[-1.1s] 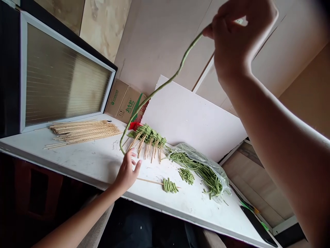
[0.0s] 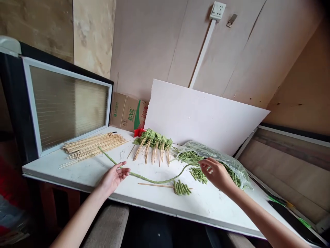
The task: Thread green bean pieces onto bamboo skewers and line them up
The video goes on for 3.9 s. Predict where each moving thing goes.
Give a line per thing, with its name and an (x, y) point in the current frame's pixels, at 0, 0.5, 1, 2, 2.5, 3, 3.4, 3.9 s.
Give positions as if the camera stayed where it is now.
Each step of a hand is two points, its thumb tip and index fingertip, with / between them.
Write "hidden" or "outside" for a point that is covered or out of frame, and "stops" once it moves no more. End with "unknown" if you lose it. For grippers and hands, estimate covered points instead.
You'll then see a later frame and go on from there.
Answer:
long green bean: (151, 181) (149, 180) (144, 178) (142, 178) (142, 177) (142, 178) (144, 179) (155, 181)
right hand: (202, 166)/(198, 165) (171, 151)/(175, 157) (165, 151)/(168, 151) (170, 148)/(170, 154) unknown

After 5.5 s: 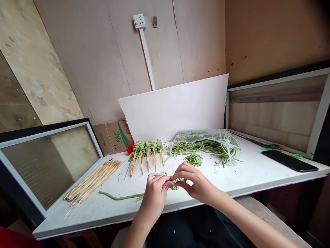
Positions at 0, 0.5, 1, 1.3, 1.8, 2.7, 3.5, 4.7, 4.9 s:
long green bean: (140, 195) (141, 196) (141, 196) (137, 196) (138, 196) (138, 195) (137, 195) (135, 200) (135, 200)
green bean tip: hidden hidden hidden (184, 169) (200, 164) hidden hidden hidden hidden
left hand: (171, 181)/(175, 184) (173, 183)/(179, 191) (176, 185)/(179, 196) (171, 180)/(174, 188) (169, 177)/(170, 177) (172, 179)/(170, 169) (174, 181)/(174, 179) (170, 176)/(171, 175) (171, 177)/(174, 174)
right hand: (178, 179)/(171, 180) (183, 180)/(180, 190) (176, 185)/(182, 191) (184, 171)/(186, 173) (198, 163)/(199, 164) (184, 175)/(179, 167) (179, 182)/(176, 179) (189, 175)/(191, 175) (190, 175)/(192, 175)

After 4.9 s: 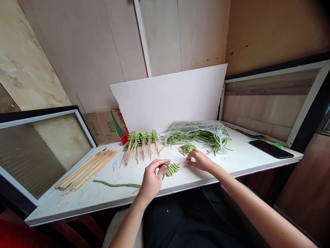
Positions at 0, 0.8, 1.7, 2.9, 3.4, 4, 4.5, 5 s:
long green bean: (132, 185) (132, 186) (133, 189) (131, 195) (131, 194) (130, 197) (133, 193) (133, 193)
short green bean piece: hidden hidden hidden (184, 152) (189, 161) stops
left hand: (168, 164)/(170, 162) (171, 168)/(172, 167) (172, 171)/(174, 174) (171, 166)/(171, 169) (170, 166)/(175, 161) (172, 168)/(169, 159) (172, 169)/(171, 168) (173, 173)/(176, 174)
right hand: (185, 162)/(186, 162) (177, 165)/(174, 165) (179, 167)/(174, 172) (182, 156)/(181, 155) (187, 156)/(188, 162) (176, 176)/(172, 165) (177, 165)/(176, 164) (174, 169)/(173, 173)

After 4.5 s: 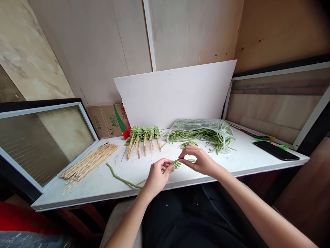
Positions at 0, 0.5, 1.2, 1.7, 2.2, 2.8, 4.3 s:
long green bean: (135, 186) (135, 186) (135, 181) (133, 183) (133, 184) (135, 186) (139, 180)
left hand: (175, 165)/(174, 164) (176, 169)/(179, 170) (177, 166)/(178, 171) (176, 164)/(175, 165) (177, 165)/(176, 165) (184, 174)/(178, 164) (179, 171)/(179, 172)
right hand: (180, 162)/(179, 160) (177, 165)/(176, 169) (182, 158)/(182, 158) (189, 156)/(190, 157) (190, 149)/(189, 154) (179, 171)/(177, 171) (180, 166)/(179, 170)

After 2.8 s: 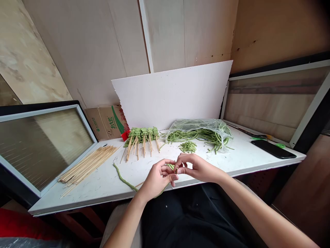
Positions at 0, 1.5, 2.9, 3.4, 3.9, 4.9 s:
long green bean: (133, 187) (137, 182) (141, 180) stops
left hand: (182, 175)/(176, 164) (178, 172)/(178, 173) (182, 173)/(180, 172) (183, 174)/(181, 173) (184, 175)/(182, 174) (185, 175)/(183, 176)
right hand: (176, 172)/(175, 172) (178, 166)/(177, 171) (189, 155)/(190, 156) (192, 149)/(192, 156) (192, 150)/(195, 156) (180, 174)/(178, 172)

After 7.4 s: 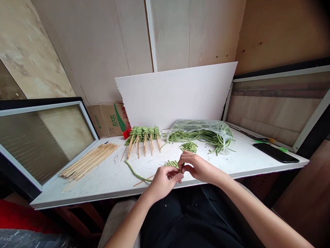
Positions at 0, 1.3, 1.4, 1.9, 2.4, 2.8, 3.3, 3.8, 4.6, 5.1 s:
long green bean: (144, 180) (144, 180) (144, 180) (145, 177) (145, 173) (145, 169) (144, 174) (141, 172) (143, 172) (143, 176)
left hand: (186, 174)/(185, 176) (186, 176)/(184, 182) (186, 176)/(184, 183) (181, 178)/(184, 185) (177, 175)/(183, 182) (172, 173)/(183, 177) (172, 169)/(178, 169) (175, 167)/(177, 165) (180, 169)/(176, 170) (177, 166)/(176, 168)
right hand: (185, 167)/(181, 172) (188, 168)/(180, 173) (187, 168)/(180, 173) (185, 169)/(180, 175) (183, 168)/(180, 174) (179, 170)/(180, 175) (178, 167)/(176, 169) (178, 165)/(175, 166) (177, 166)/(177, 169) (185, 151)/(183, 150)

